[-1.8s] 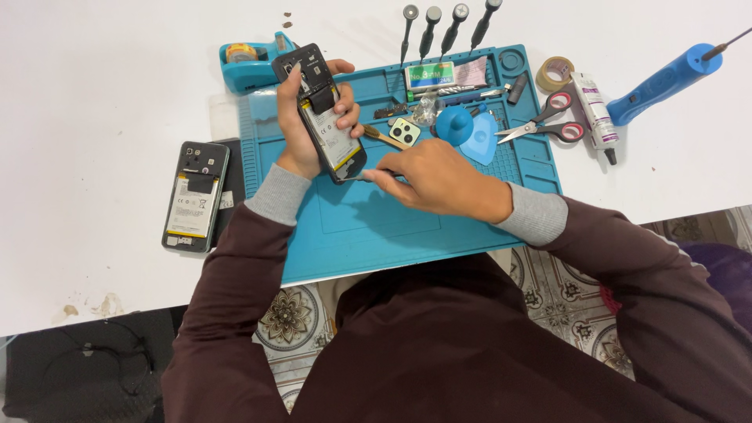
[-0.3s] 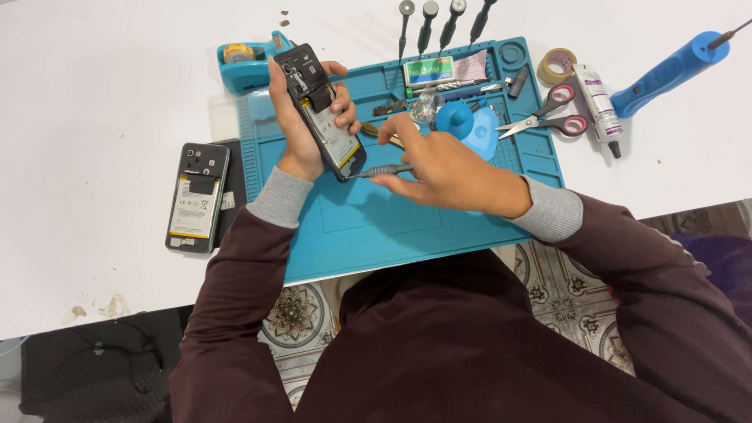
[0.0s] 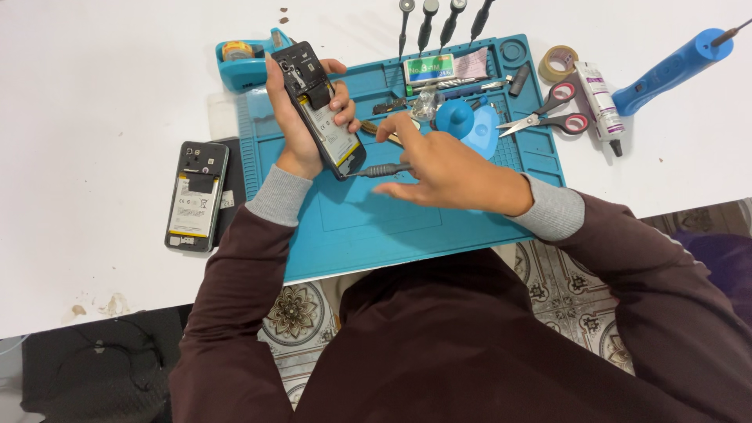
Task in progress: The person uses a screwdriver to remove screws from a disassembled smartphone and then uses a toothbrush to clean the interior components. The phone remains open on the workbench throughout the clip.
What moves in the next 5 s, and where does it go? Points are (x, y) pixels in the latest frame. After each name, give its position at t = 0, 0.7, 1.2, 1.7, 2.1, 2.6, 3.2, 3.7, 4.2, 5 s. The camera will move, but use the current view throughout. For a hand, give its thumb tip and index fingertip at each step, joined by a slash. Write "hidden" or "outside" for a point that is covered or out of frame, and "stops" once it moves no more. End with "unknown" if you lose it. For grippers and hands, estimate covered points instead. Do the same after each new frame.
right hand: (379, 193)/(387, 138) (382, 186)/(383, 131) (386, 175)/(387, 155) (381, 176)/(381, 159) (382, 176)/(381, 158) (383, 174)/(384, 157) (382, 175)/(385, 158) (382, 174)/(388, 156) (382, 178)/(382, 163) (383, 179)/(384, 164)

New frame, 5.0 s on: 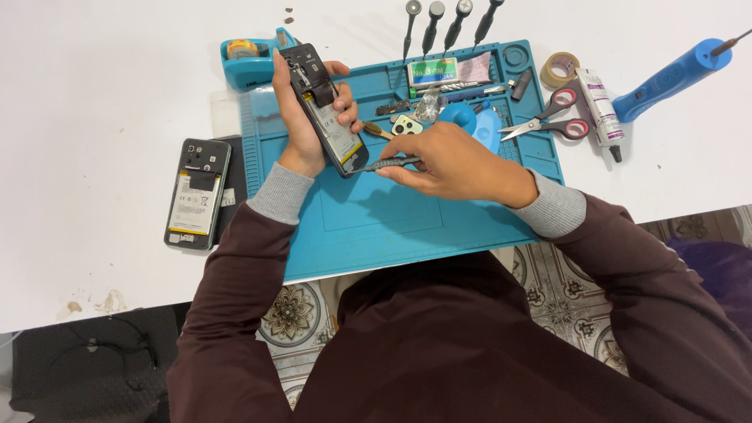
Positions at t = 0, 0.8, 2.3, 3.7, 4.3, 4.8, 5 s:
left hand: (272, 64)/(344, 76) (268, 65)/(344, 77) (273, 61)/(344, 76) (271, 75)/(345, 81) (314, 57)/(363, 60) (319, 61)/(381, 82) (322, 61)/(386, 80)
right hand: (384, 180)/(385, 165) (377, 170)/(370, 149) (389, 167)/(387, 154) (388, 179)/(375, 162) (403, 158)/(389, 142) (402, 122)/(396, 106) (404, 123)/(400, 108)

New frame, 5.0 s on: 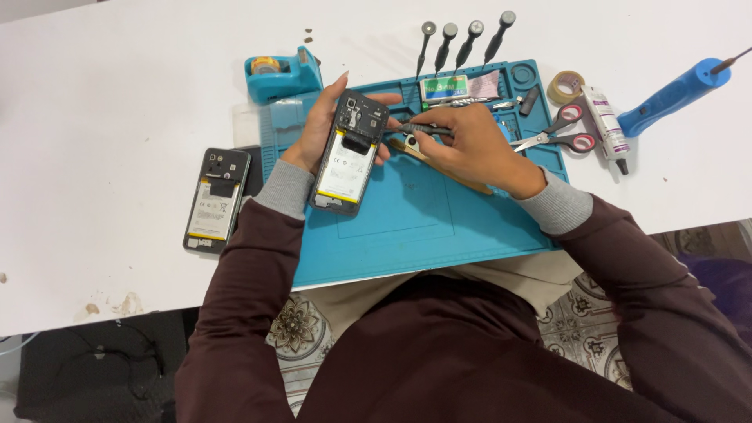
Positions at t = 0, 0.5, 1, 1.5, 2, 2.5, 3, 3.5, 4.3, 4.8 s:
left hand: (340, 78)/(398, 97) (343, 79)/(399, 96) (362, 102)/(399, 117) (365, 105)/(396, 131) (366, 105)/(397, 131) (367, 106)/(398, 132) (367, 107)/(393, 132) (366, 109)/(394, 132) (367, 107)/(395, 131) (374, 113)/(398, 135)
right hand: (417, 137)/(413, 122) (418, 139)/(416, 127) (408, 146)/(416, 139) (406, 165)/(409, 145) (404, 160)/(414, 131) (409, 162)/(416, 114) (408, 162)/(413, 118) (413, 167)/(412, 119) (415, 164)/(418, 147) (419, 170)/(420, 155)

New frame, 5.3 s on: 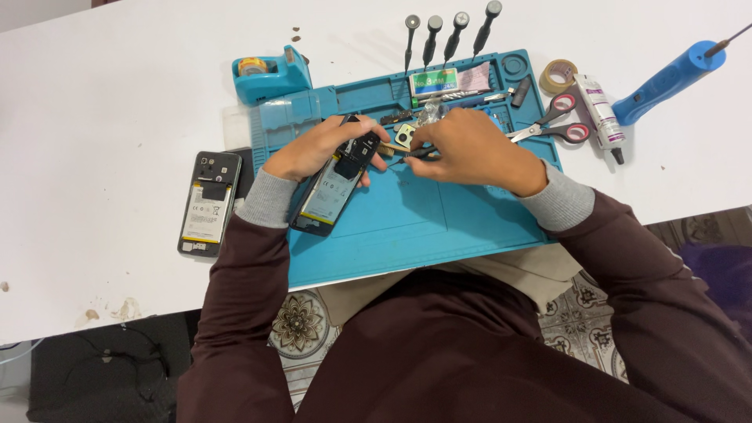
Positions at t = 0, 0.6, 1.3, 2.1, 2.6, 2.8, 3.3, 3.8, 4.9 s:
left hand: (368, 122)/(387, 139) (365, 125)/(380, 142) (357, 106)/(383, 134) (352, 103)/(387, 137) (356, 104)/(384, 135) (358, 105)/(385, 134) (359, 109)/(385, 140) stops
right hand: (414, 163)/(418, 148) (415, 158)/(421, 142) (412, 158)/(419, 143) (403, 140)/(416, 137) (398, 147)/(407, 131) (397, 151)/(398, 132) (407, 154)/(411, 131) (405, 150)/(403, 117) (402, 154)/(410, 109)

